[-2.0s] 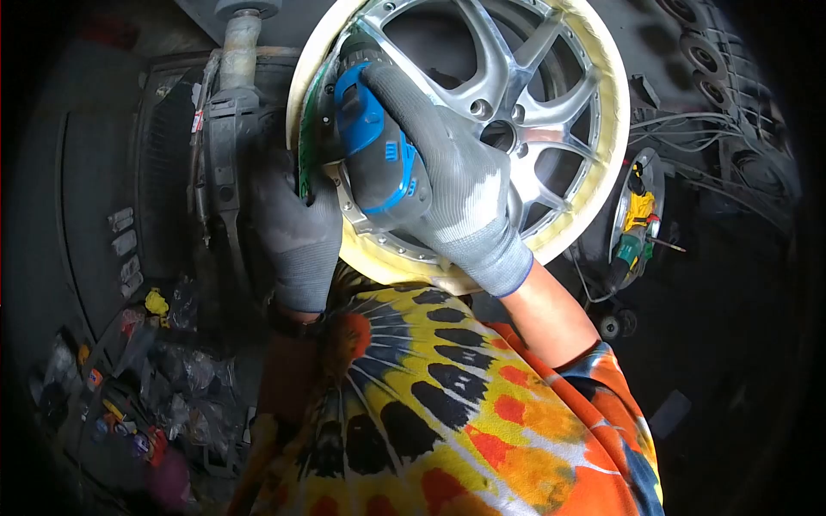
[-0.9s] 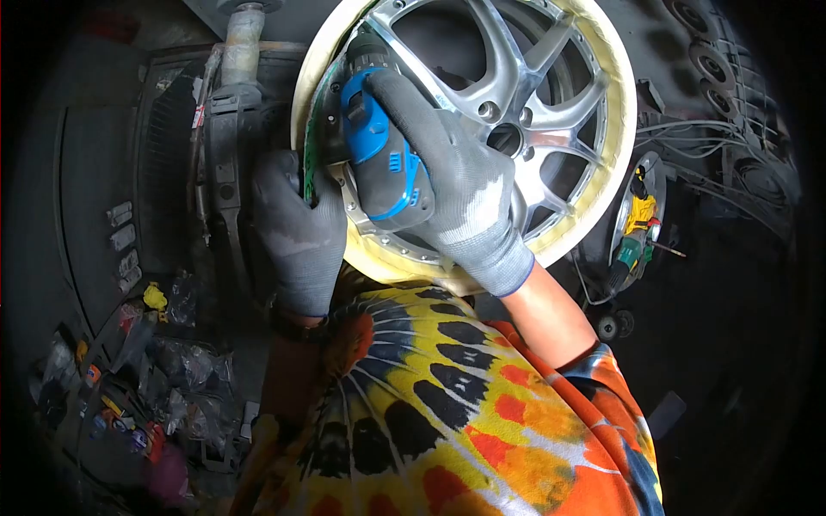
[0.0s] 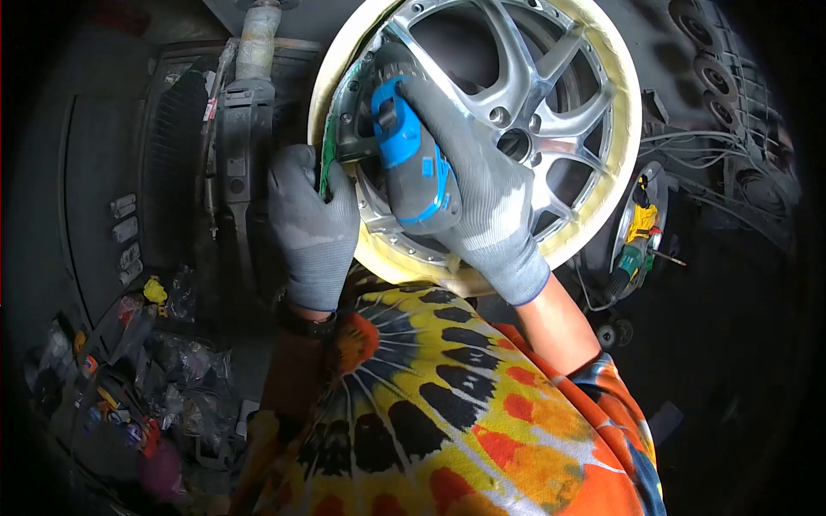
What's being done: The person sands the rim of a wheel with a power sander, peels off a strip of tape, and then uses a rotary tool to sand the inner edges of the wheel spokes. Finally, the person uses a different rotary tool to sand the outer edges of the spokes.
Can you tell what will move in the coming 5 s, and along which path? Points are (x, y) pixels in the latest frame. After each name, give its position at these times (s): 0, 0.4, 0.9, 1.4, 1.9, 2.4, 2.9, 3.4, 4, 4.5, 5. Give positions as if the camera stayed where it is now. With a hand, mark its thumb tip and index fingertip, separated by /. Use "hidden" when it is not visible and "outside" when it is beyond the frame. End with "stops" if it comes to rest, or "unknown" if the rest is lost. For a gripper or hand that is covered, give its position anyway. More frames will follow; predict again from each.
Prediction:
blue and grey cordless drill: (409, 147) (403, 140) (415, 134) (400, 146) (386, 149) (396, 141) (403, 137) (441, 126) (445, 131) (427, 56) (437, 47)
left hand: (338, 165)/(317, 156) (338, 165)/(319, 157) (338, 167)/(317, 157) (336, 165)/(317, 153) (343, 162)/(321, 149) (335, 161)/(313, 148) (328, 161)/(315, 149) (333, 164)/(318, 157) (338, 167)/(311, 156) (342, 175)/(302, 163) (509, 160)/(453, 92)
right hand: (400, 170)/(416, 88) (389, 168)/(411, 73) (390, 157)/(423, 69) (391, 171)/(412, 78) (397, 158)/(402, 85) (402, 154)/(406, 81) (394, 162)/(414, 79) (415, 148)/(446, 71) (436, 180)/(417, 118) (431, 86)/(425, 83) (455, 66)/(443, 59)

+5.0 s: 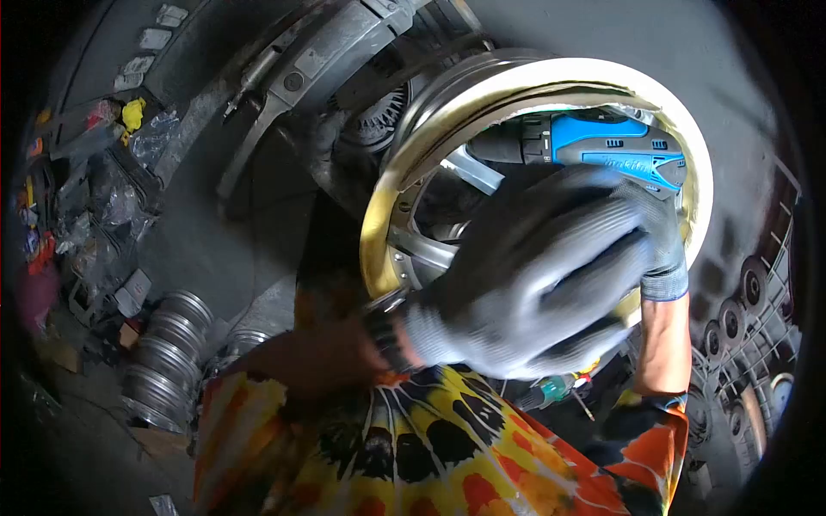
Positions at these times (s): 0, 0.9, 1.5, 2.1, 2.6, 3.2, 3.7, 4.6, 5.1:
blue and grey cordless drill: (604, 148) (660, 161) (670, 192) (667, 187) (671, 191) (670, 184) (673, 182) (675, 196) (673, 192)
left hand: (611, 323)/(640, 247) (664, 195)/(638, 132) (658, 209)/(642, 147) (659, 202)/(641, 139) (656, 217)/(644, 149) (654, 206)/(640, 141) (658, 203)/(639, 140) (658, 214)/(647, 148) (657, 207)/(642, 145)

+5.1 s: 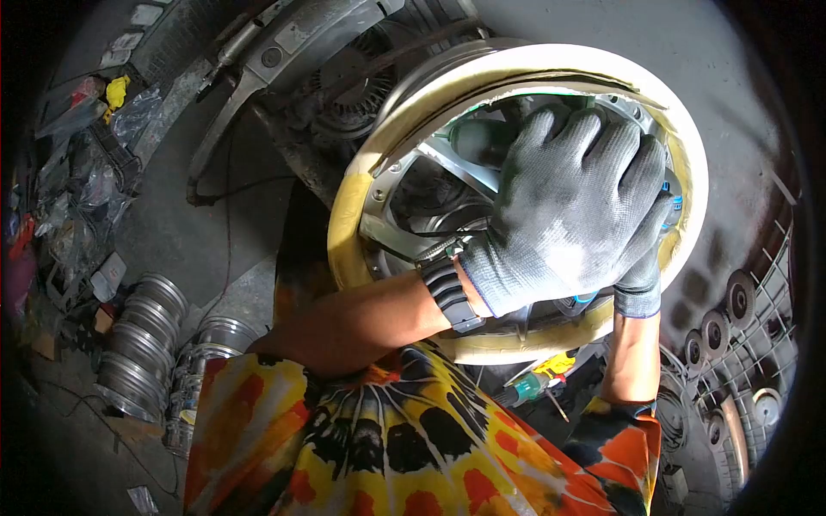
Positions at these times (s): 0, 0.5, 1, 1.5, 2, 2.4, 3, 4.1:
blue and grey cordless drill: (670, 199) (673, 196) (674, 209) (515, 163) (688, 177) (686, 153) (681, 186) (656, 262)
left hand: (655, 213)/(644, 145) (655, 209)/(646, 142) (657, 223)/(650, 160) (670, 249)/(664, 190) (654, 199)/(643, 141) (656, 187)/(644, 130) (649, 197)/(655, 140) (631, 259)/(649, 213)
right hand: (606, 196)/(604, 164) (608, 189)/(604, 158) (613, 193)/(608, 162) (620, 195)/(613, 165) (627, 177)/(614, 146) (608, 178)/(614, 135) (599, 210)/(609, 166) (560, 270)/(577, 231)

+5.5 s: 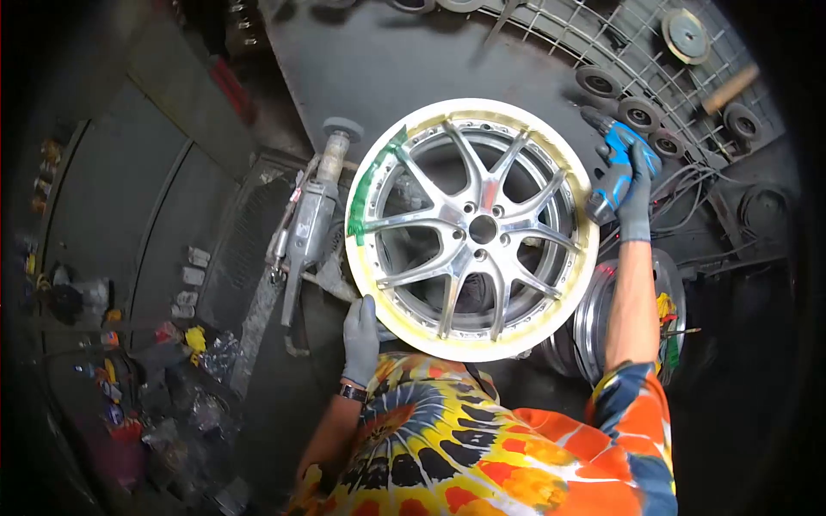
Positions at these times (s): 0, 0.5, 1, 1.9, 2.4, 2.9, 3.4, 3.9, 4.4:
blue and grey cordless drill: (622, 160) (608, 185) (576, 347) (619, 230) (550, 347) (617, 375) (600, 315) (601, 283) (597, 289)
silver alloy wheel with taped rim: (476, 230) (479, 234) (481, 238) (473, 252) (465, 243) stops
left hand: (370, 296)/(381, 303) (360, 277)/(368, 289) (379, 141)/(381, 137) (353, 189)/(349, 199) (437, 112)/(425, 115) (453, 142)/(457, 139) (586, 318)/(598, 303) (590, 265)/(605, 282) (585, 267)/(601, 282)
right hand: (637, 142)/(616, 130) (623, 171)/(611, 158) (603, 356)/(598, 334) (645, 225)/(624, 209) (570, 361)/(565, 337) (619, 390)/(602, 365) (581, 326)/(604, 295) (576, 296)/(597, 275) (574, 305)/(580, 290)

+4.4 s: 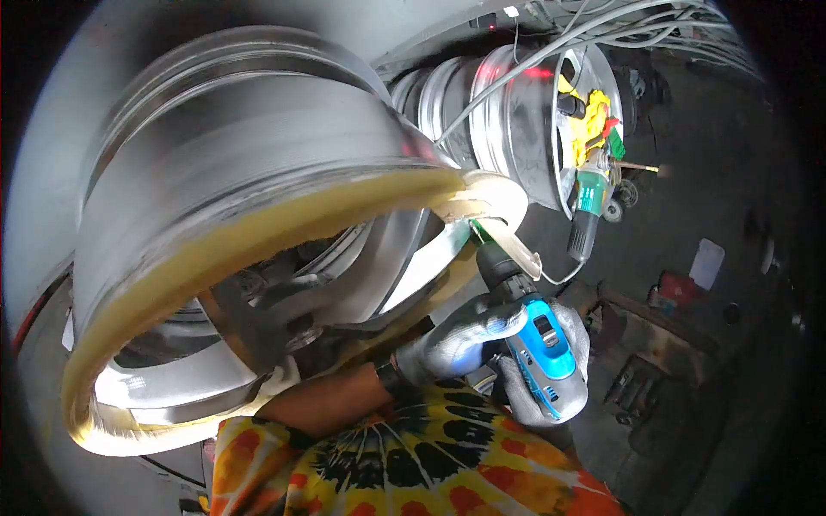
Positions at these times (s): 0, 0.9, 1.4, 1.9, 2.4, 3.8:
left hand: (512, 309)/(543, 301) (516, 315)/(542, 302) (513, 311)/(538, 297) (511, 310)/(539, 288) (517, 314)/(548, 307) (497, 313)/(525, 296)
right hand: (507, 361)/(510, 345) (513, 359)/(514, 348) (516, 359)/(517, 351) (516, 360)/(520, 356) (518, 364)/(524, 364) unknown

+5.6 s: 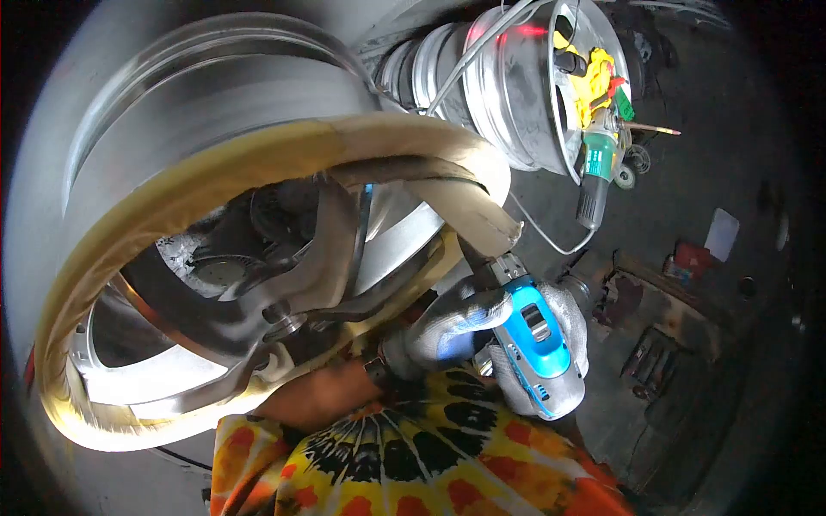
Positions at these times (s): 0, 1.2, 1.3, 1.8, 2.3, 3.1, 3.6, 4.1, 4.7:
blue and grey cordless drill: (532, 330) (535, 320) (536, 326) (541, 318) (551, 322) (544, 318) (542, 322) (549, 319) (538, 316)
left hand: (500, 296)/(532, 284) (500, 286)/(529, 274) (500, 291)/(531, 278) (503, 283)/(530, 272) (510, 287)/(536, 279) (503, 280)/(532, 273) (504, 287)/(537, 283) (511, 284)/(543, 281) (502, 276)/(537, 273)
right hand: (504, 314)/(529, 299) (473, 341)/(537, 278) (476, 341)/(546, 276) (492, 325)/(547, 265) (495, 330)/(535, 282) (497, 331)/(515, 302) (502, 333)/(516, 305) (504, 330)/(522, 300) (496, 334)/(512, 308)

